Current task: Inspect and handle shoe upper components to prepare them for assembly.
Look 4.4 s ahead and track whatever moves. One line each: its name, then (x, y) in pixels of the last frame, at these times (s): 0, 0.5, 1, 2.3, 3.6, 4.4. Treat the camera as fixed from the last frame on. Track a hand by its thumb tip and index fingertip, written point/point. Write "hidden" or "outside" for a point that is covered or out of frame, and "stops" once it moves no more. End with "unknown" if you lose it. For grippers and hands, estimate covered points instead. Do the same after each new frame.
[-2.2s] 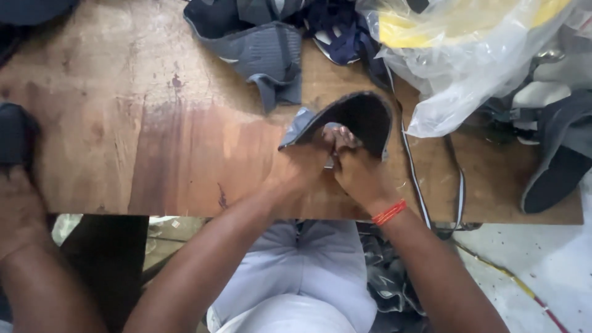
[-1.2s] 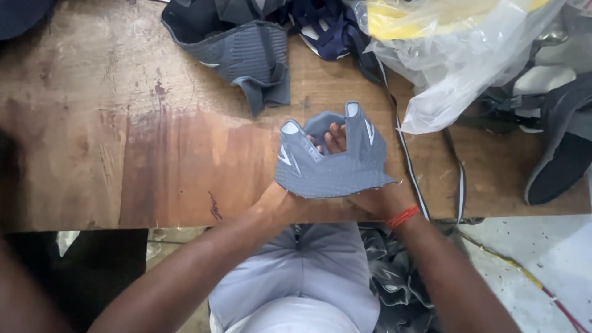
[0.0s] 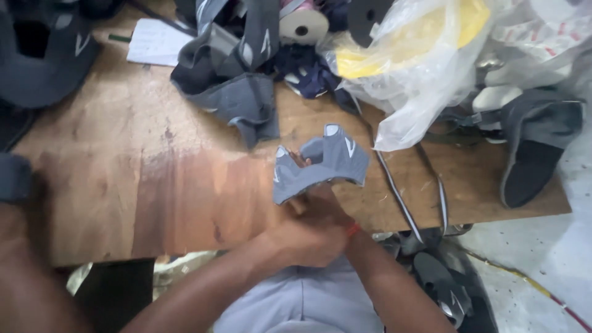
grey knit shoe upper with white logo: (322, 169) (268, 160) (263, 172) (271, 181) (296, 182) (302, 184)
left hand: (333, 241)/(335, 234) (295, 174)/(290, 147) (269, 180)/(272, 159) (283, 198)/(276, 169) (295, 204)/(296, 179) (330, 219)/(326, 185)
right hand: (302, 185)/(292, 162) (303, 162)/(303, 155) (291, 177)/(289, 164) (302, 197)/(302, 185) (309, 190)/(305, 174) (313, 176)/(311, 162)

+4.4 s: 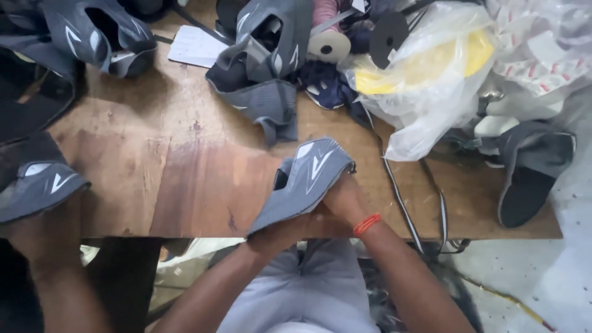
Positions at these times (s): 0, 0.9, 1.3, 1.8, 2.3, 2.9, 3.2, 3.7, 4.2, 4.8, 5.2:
grey knit shoe upper with white logo: (301, 185) (293, 143) (317, 162) (315, 170) (321, 167) (318, 153) (315, 157) (312, 160) (308, 165) stops
left hand: (324, 219)/(323, 188) (302, 176)/(290, 147) (300, 194)/(296, 165) (298, 185)/(292, 158) (296, 177)/(288, 166) (288, 173)/(293, 161) (290, 175)/(293, 165) (284, 188)/(291, 169) (296, 204)/(297, 171) (310, 227)/(305, 207) (312, 229)/(301, 211)
right hand: (312, 180)/(311, 167) (311, 184)/(305, 173) (313, 179)/(299, 158) (314, 180)/(302, 160) (296, 180)/(305, 145) (306, 159)/(306, 138) (309, 161)/(309, 143) (307, 171)/(306, 159) (313, 205)/(302, 194) (301, 186)/(292, 169) (289, 185)/(283, 175)

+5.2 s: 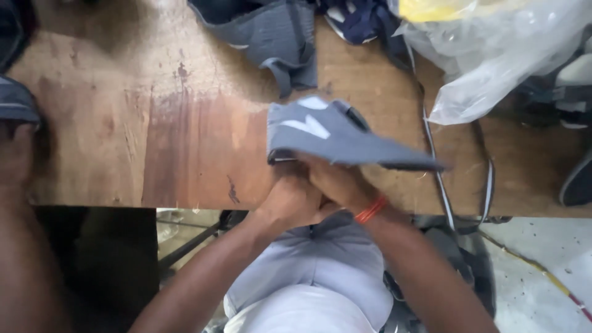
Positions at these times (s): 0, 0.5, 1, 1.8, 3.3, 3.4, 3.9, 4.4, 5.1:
grey knit shoe upper with white logo: (338, 137) (315, 130) (320, 133) hidden hidden hidden hidden hidden hidden
grey knit shoe upper with white logo: (264, 32) (264, 32) (264, 32) (278, 57) (339, 207) (324, 198) (353, 239) (346, 217) (320, 115)
left hand: (343, 210)/(329, 186) (348, 210)/(343, 179) (273, 160)/(275, 104) (299, 70)/(265, 31) (316, 242)/(328, 214) (303, 223)/(314, 203) (344, 321)/(347, 293) (337, 275)/(345, 246) (309, 148)/(317, 128)
right hand: (316, 156)/(307, 144) (310, 161)/(300, 146) (287, 188)/(277, 163) (301, 195)/(304, 175) (381, 259)/(377, 203) (363, 268)/(364, 226) (483, 247)/(384, 230) (482, 202)/(429, 169) (305, 195)/(290, 174)

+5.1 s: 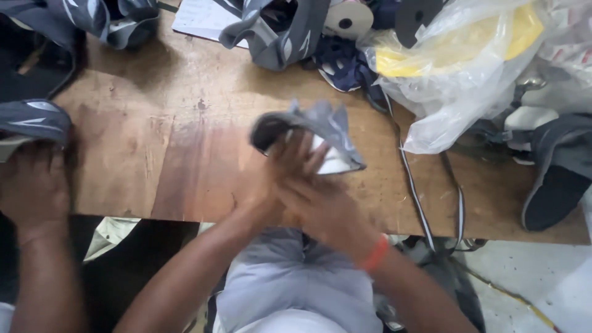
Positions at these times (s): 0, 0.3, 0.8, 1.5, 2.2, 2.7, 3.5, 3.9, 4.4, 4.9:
grey knit shoe upper with white logo: (310, 137) (312, 134) (329, 130) (318, 126) (332, 129) (322, 145) (313, 120) (310, 139) (313, 120) (322, 176)
left hand: (301, 167)/(308, 150) (306, 163)/(305, 145) (309, 151)/(312, 144) (330, 175)/(325, 151) (331, 178)/(327, 161) (326, 166)/(327, 138) (314, 143)/(318, 134) (306, 172)/(316, 162) (308, 147)/(311, 136) (314, 166)/(317, 153)
right hand: (296, 204)/(283, 185) (323, 154)/(326, 146) (329, 155)/(338, 142) (326, 144)/(324, 138) (325, 152)/(321, 155) (327, 160)/(320, 139) (327, 173)/(322, 156) (323, 169)/(316, 143) (330, 166)/(325, 146) (332, 171)/(315, 146)

